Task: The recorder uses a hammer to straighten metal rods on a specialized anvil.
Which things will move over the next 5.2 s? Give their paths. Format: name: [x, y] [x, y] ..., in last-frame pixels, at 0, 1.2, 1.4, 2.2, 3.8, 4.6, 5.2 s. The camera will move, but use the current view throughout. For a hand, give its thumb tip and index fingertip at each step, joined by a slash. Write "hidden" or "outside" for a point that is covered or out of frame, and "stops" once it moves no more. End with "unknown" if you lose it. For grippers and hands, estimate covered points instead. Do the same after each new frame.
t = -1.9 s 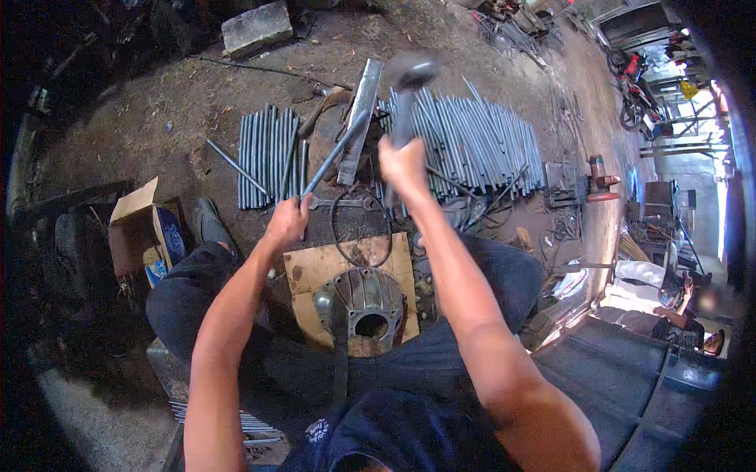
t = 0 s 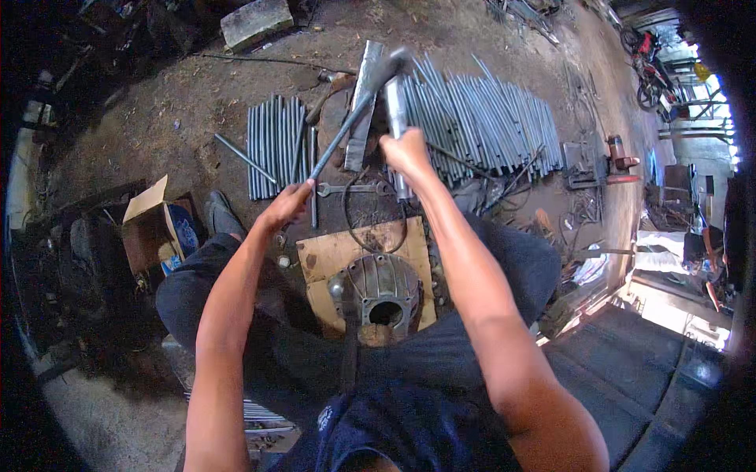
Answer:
metal-handled hammer: [396, 109] [409, 198] [480, 34] [432, 163] [465, 52] [402, 232] [393, 239]
grey metal rod: [338, 139] [343, 145] [326, 151] [312, 146] [324, 150] [338, 139] [333, 151]
left hand: [310, 184]/[304, 204] [312, 192]/[306, 203] [307, 194]/[302, 205] [295, 188]/[289, 203] [311, 185]/[304, 195] [303, 193]/[301, 201] [321, 192]/[314, 196]
right hand: [406, 127]/[408, 132] [394, 215]/[395, 217] [468, 69]/[467, 75] [416, 177]/[417, 181] [437, 106]/[440, 120] [381, 250]/[379, 250] [392, 242]/[391, 247]

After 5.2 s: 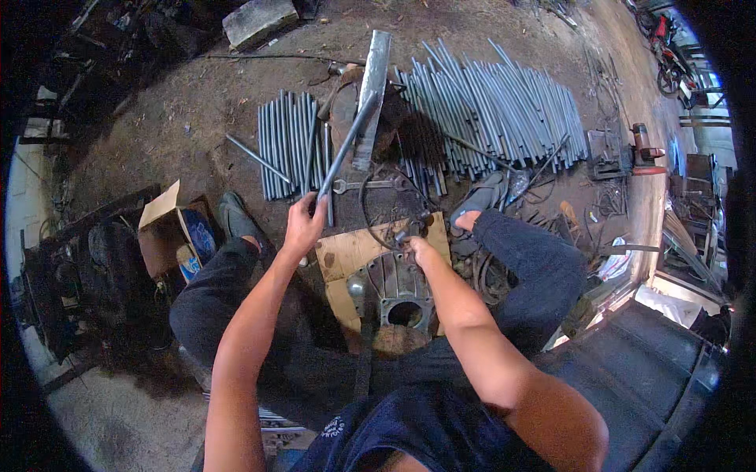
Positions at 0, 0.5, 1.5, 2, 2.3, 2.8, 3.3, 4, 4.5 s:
metal-handled hammer: [412, 234] [562, 3] [406, 189] [407, 228] [469, 84] [608, 27] [428, 176] [418, 225] hidden
right hand: [411, 237]/[410, 242] [531, 9]/[536, 31] [406, 209]/[408, 213] [406, 234]/[404, 237] [465, 117]/[469, 122] [489, 62]/[495, 68] [415, 198]/[414, 202] [409, 239]/[405, 243] unknown

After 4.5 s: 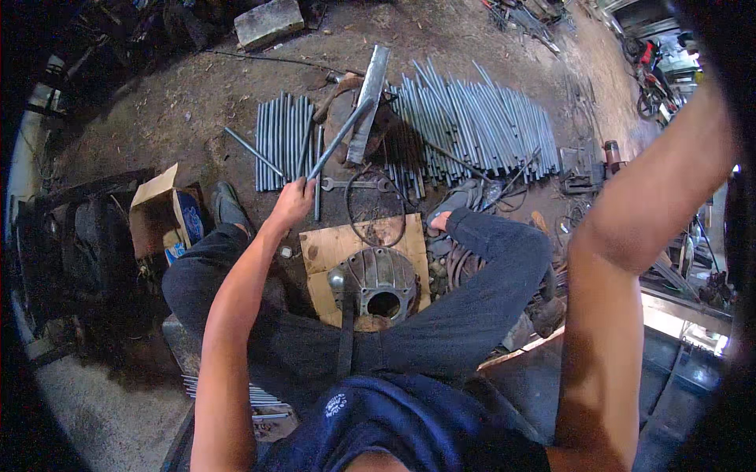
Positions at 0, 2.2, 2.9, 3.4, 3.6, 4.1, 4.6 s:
metal-handled hammer: hidden [417, 97] [371, 232] [383, 223] [402, 182] [408, 165] [413, 147]
grey metal rod: [338, 139] [335, 145] [325, 152] [337, 145] [334, 147] [340, 142] [310, 142]
left hand: [315, 180]/[307, 190] [312, 184]/[311, 204] [299, 193]/[300, 208] [313, 188]/[308, 195] [310, 187]/[303, 195] [316, 184]/[309, 195] [292, 183]/[287, 197]
right hand: [650, 60]/[646, 66] [399, 125]/[403, 138] [367, 242]/[373, 239] [373, 235]/[373, 239] [390, 189]/[396, 193] [626, 66]/[614, 73] [398, 164]/[402, 172]

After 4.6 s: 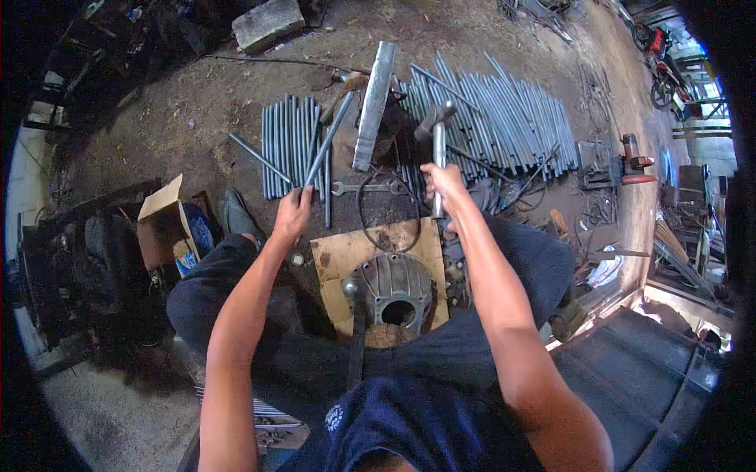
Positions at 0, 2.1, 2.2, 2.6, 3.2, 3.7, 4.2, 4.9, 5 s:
metal-handled hammer: [439, 147] hidden [604, 17] [417, 171] [404, 228] [452, 126] [493, 43] [399, 230] [399, 236]
grey metal rod: [327, 142] [346, 146] [345, 147] [344, 153] [341, 158] [348, 149] [342, 150] [342, 161] [347, 159]
left hand: [309, 186]/[305, 201] [320, 189]/[309, 198] [315, 192]/[305, 201] [314, 194]/[302, 202] [315, 198]/[304, 199] [319, 193]/[310, 201] [317, 188]/[309, 201] [317, 200]/[309, 206] [319, 202]/[311, 208]

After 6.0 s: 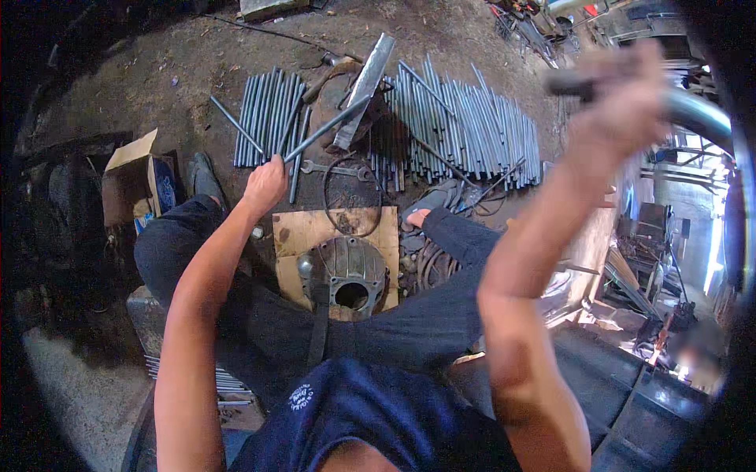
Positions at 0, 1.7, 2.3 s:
metal-handled hammer: [685, 109] [635, 42] [384, 196]
right hand: [642, 48]/[621, 47] [476, 19]/[483, 28] [369, 213]/[369, 217]

